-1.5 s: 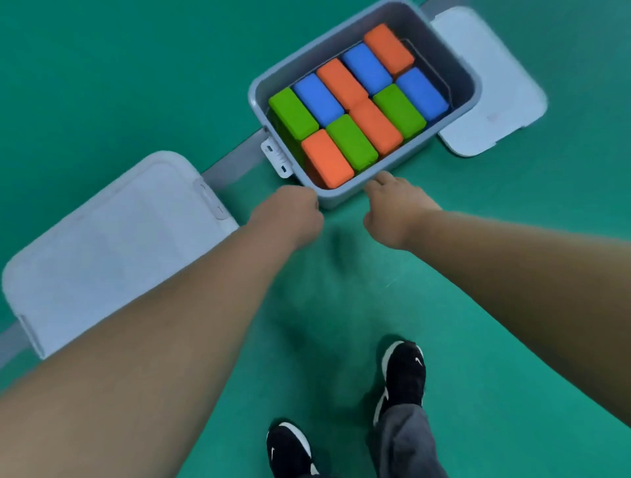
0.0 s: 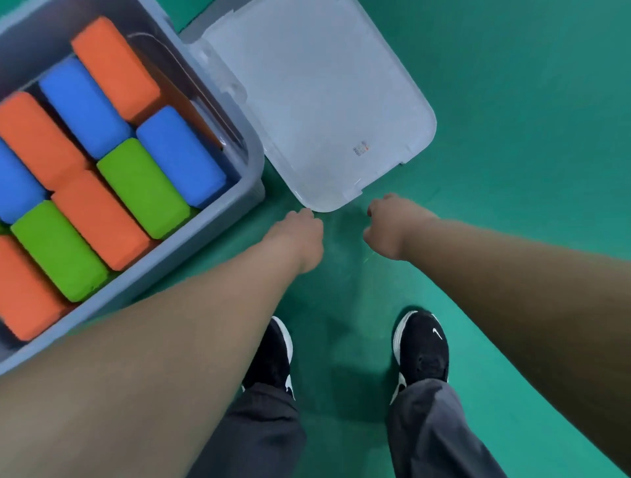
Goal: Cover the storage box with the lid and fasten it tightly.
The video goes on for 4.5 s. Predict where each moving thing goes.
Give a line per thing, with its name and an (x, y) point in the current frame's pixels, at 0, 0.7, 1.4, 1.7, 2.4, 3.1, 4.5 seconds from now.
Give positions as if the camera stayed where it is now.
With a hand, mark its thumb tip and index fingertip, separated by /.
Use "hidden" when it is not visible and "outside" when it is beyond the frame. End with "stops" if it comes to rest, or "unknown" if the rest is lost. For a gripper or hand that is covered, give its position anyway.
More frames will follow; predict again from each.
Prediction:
white plastic box lid: (317, 94) (333, 91) outside outside (8, 164) (11, 168) (38, 167)
left hand: (305, 239)/(308, 239) (334, 208)/(344, 198) outside outside outside outside (182, 143)/(94, 44)
right hand: (373, 228)/(374, 217) (397, 201)/(403, 210) outside outside outside outside (173, 63)/(204, 66)

